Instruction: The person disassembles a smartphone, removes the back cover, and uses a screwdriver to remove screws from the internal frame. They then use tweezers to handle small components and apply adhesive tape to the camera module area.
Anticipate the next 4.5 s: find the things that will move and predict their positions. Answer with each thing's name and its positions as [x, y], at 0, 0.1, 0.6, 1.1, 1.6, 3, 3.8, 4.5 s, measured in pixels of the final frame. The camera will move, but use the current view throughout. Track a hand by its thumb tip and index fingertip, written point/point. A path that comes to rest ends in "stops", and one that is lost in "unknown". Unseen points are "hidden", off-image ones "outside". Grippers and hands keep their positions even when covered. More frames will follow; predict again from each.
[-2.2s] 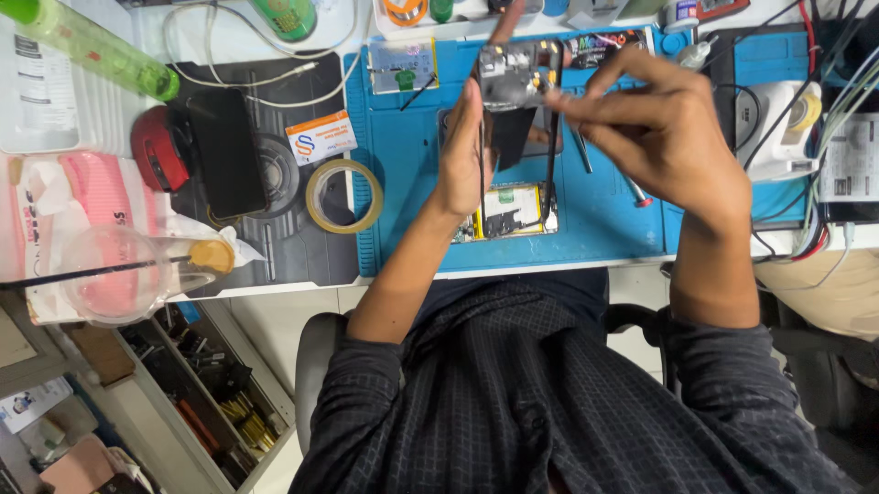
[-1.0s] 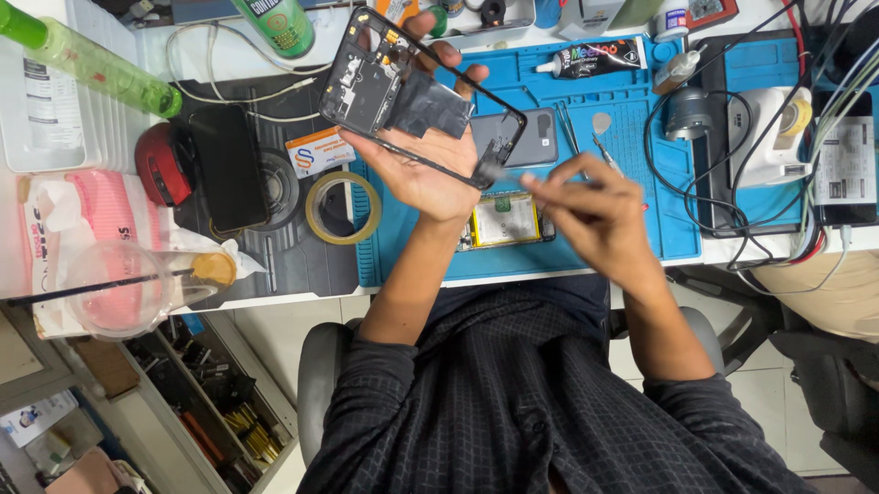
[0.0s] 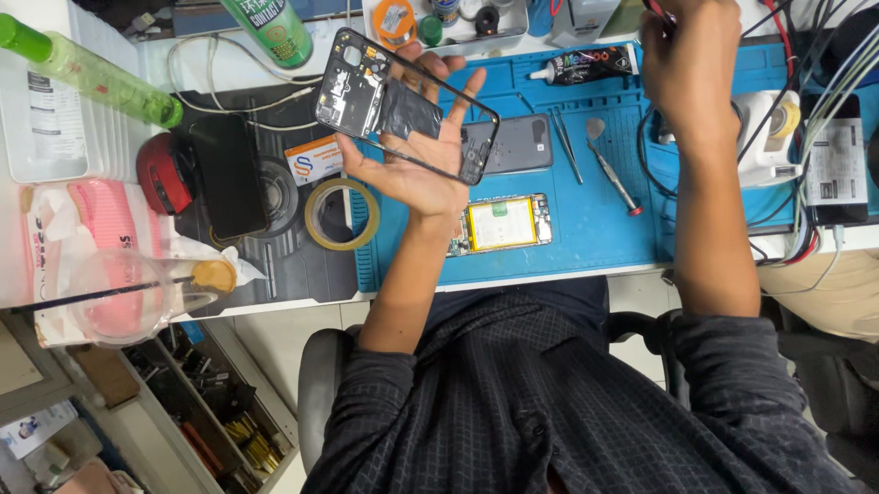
black phone midframe: [405, 107] [407, 102] [411, 91] [411, 94] [413, 90] [421, 105] [415, 88] [483, 103]
black and red cleaning brush: [662, 16] [655, 14] [693, 17] [532, 159] [532, 157] [567, 121] [542, 168] [569, 117]
left hand: [332, 135]/[412, 55] [333, 127]/[412, 42] [334, 138]/[447, 42] [338, 141]/[454, 56] [332, 135]/[455, 52] [342, 152]/[470, 65] [333, 122]/[466, 68] [409, 105]/[539, 87]
right hand: [654, 13]/outside [651, 18]/outside [673, 12]/[672, 4] [531, 178]/[515, 157] [536, 172]/[522, 150] [566, 134]/[557, 112] [548, 186]/[532, 158] [571, 122]/[562, 100]

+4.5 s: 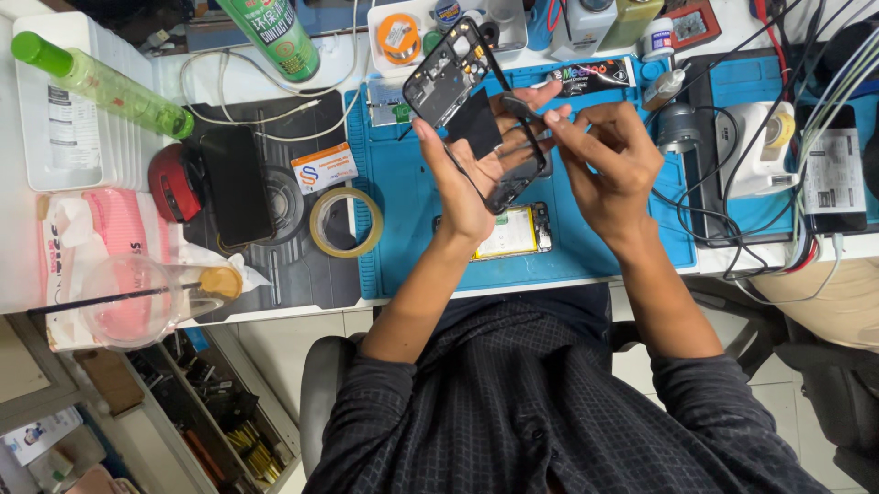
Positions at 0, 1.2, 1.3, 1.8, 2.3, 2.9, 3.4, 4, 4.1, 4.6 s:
black phone midframe: [475, 118] [516, 146] [511, 146] [517, 160] [512, 156] [518, 160] [519, 161] [510, 144] [495, 133] [468, 120]
black and red cleaning brush: [559, 130] [550, 106] [536, 129] [550, 133] [599, 107] [582, 118] [556, 128] [537, 143] [522, 160] [515, 189]
left hand: [404, 121]/[528, 102] [463, 119]/[559, 154] [456, 122]/[552, 132] [464, 126]/[553, 140] [461, 129]/[548, 145] [466, 126]/[557, 147] [429, 147]/[546, 132] [437, 147]/[525, 115] [428, 142]/[522, 114] [395, 143]/[451, 90]
right hand: [561, 135]/[551, 115] [558, 130]/[540, 101] [547, 146]/[528, 115] [561, 144]/[538, 115] [598, 126]/[595, 105] [592, 142]/[582, 115] [561, 142]/[546, 110] [538, 163]/[524, 126] [534, 172]/[517, 140] [532, 212]/[510, 178]

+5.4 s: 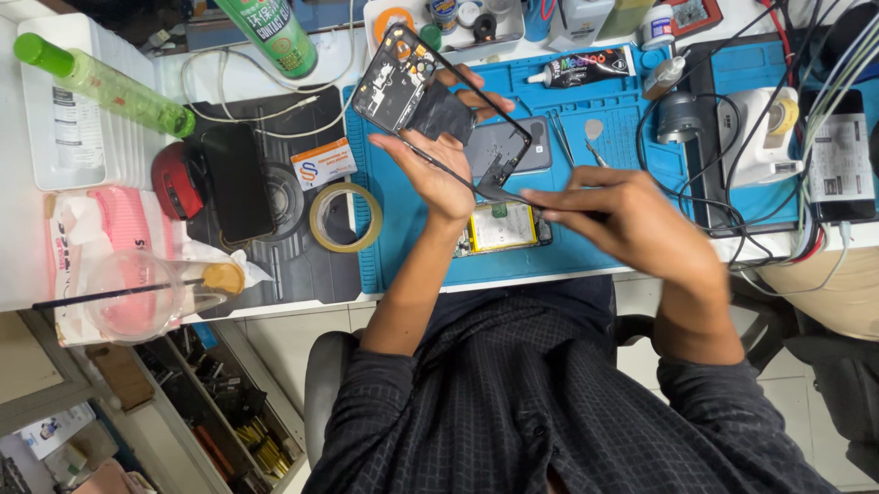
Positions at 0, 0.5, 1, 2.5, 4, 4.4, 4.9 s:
black phone midframe: [439, 110] [456, 128] [483, 131] [485, 229] [487, 252] [489, 247] [490, 203]
black and red cleaning brush: [538, 204] [621, 119] [625, 132] [627, 142] stops
opened smartphone body with yellow-edged battery: [500, 226] [500, 226] [500, 226] [500, 226] [500, 226] [494, 239] [495, 203]
left hand: [372, 137]/[409, 99] [422, 158]/[381, 70] [475, 187]/[414, 129] [447, 274]/[432, 184] [442, 288]/[436, 217] [442, 283]/[436, 203] [444, 242]/[451, 161]
right hand: [557, 223]/[534, 198] [633, 132]/[626, 115] [613, 134]/[625, 118] [522, 251]/[506, 199] [513, 286]/[504, 217] [521, 277]/[522, 201] [517, 238]/[531, 160]

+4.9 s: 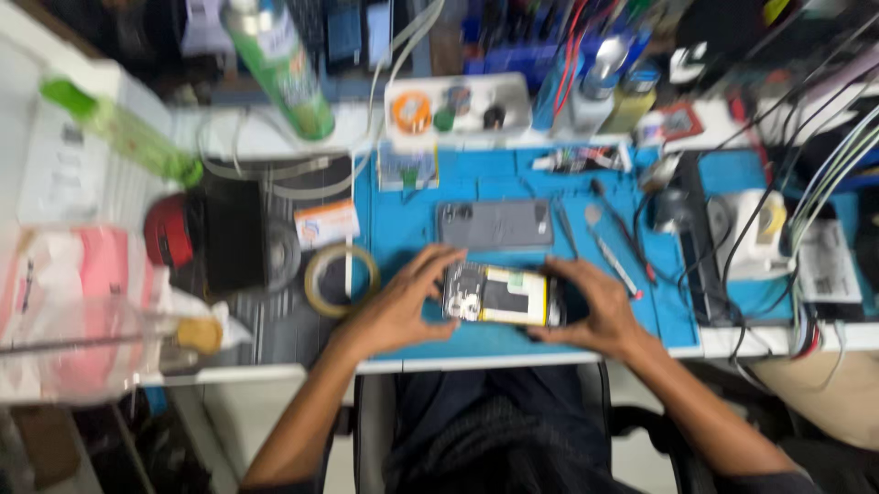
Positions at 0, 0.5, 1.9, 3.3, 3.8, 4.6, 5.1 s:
black phone midframe: [503, 294] [499, 274] [495, 238] [514, 279] [509, 294] stops
opened smartphone body with yellow-edged battery: [504, 295] [510, 280] [510, 248] [527, 293] [520, 310] stops
left hand: [455, 332]/[466, 251] [463, 304]/[470, 233] [435, 237]/[451, 217] [464, 247]/[481, 235] [464, 249]/[482, 253] [470, 252]/[484, 251] [473, 252]/[482, 235]
right hand: [529, 332]/[544, 253] [518, 311]/[540, 237] [523, 288]/[524, 217] [530, 220]/[528, 241] [522, 229]/[513, 237] [526, 238]/[521, 241] [519, 235]/[515, 237]

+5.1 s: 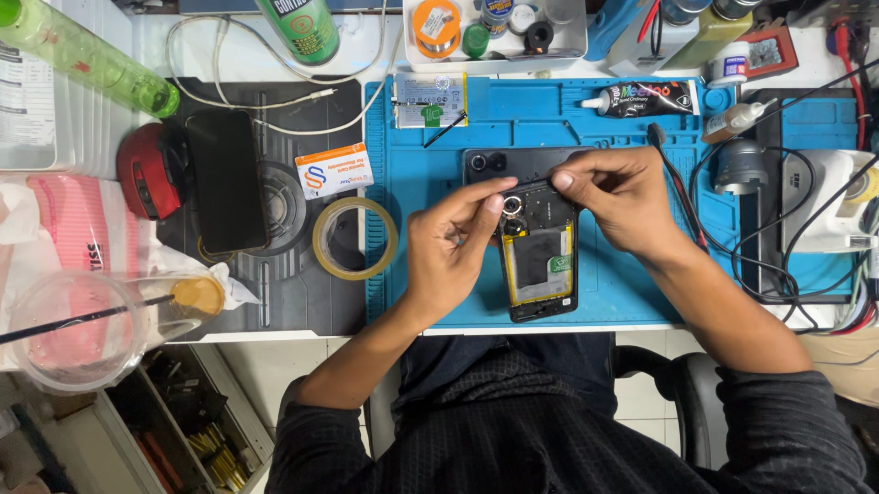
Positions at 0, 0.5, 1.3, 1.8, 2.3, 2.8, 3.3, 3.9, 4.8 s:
black phone midframe: [538, 250] [549, 237] [621, 233] [578, 257] [566, 189] [589, 171] [587, 168] [583, 165] [572, 168]
opened smartphone body with yellow-edged battery: [538, 255] [551, 244] [603, 263] [572, 273] [558, 211] [573, 196] [577, 191] [566, 191] [551, 203]
left hand: [500, 201]/[513, 177] [506, 218]/[511, 189] [614, 281]/[617, 228] [577, 267]/[586, 240] [568, 205]/[564, 176] [569, 178]/[566, 161] [560, 181]/[553, 157] [559, 171]/[551, 161] [574, 176]/[579, 146]
right hand: [555, 176]/[549, 177] [576, 177]/[567, 180] [617, 182]/[594, 206] [536, 212]/[519, 210] [603, 205]/[598, 177] [607, 176]/[621, 157] [601, 173]/[618, 154] [592, 181]/[614, 154] [581, 187]/[606, 178]

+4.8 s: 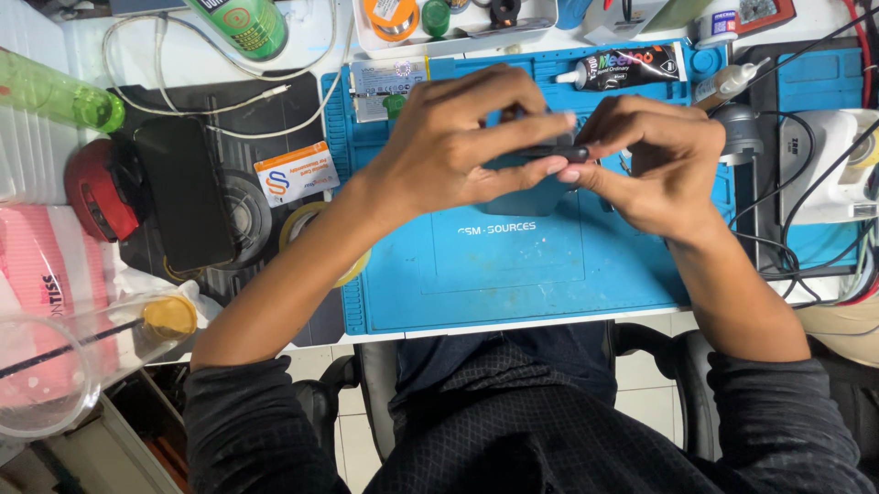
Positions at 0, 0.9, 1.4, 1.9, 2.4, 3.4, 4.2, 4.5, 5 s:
black phone midframe: [552, 152] [556, 175] [562, 156] [576, 161] [574, 166] [579, 164] [579, 205] [560, 204] [551, 198]
opened smartphone body with yellow-edged battery: [533, 192] [553, 178] [559, 160] [573, 164] [571, 168] [578, 166] [579, 208] [560, 207] [551, 201]
left hand: [555, 163]/[557, 130] [570, 198]/[568, 169] [552, 174]/[538, 132] [561, 175]/[558, 155] [563, 189]/[568, 163] [559, 181]/[560, 155] [557, 224]/[557, 206] [544, 219]/[547, 201] [530, 213]/[530, 197]
right hand: [564, 171]/[591, 158] [561, 192]/[586, 172] [574, 171]/[608, 143] [572, 171]/[603, 143] [571, 177]/[594, 153] [566, 179]/[590, 146] [582, 223]/[600, 192] [558, 218]/[568, 192] [561, 208]/[576, 190]

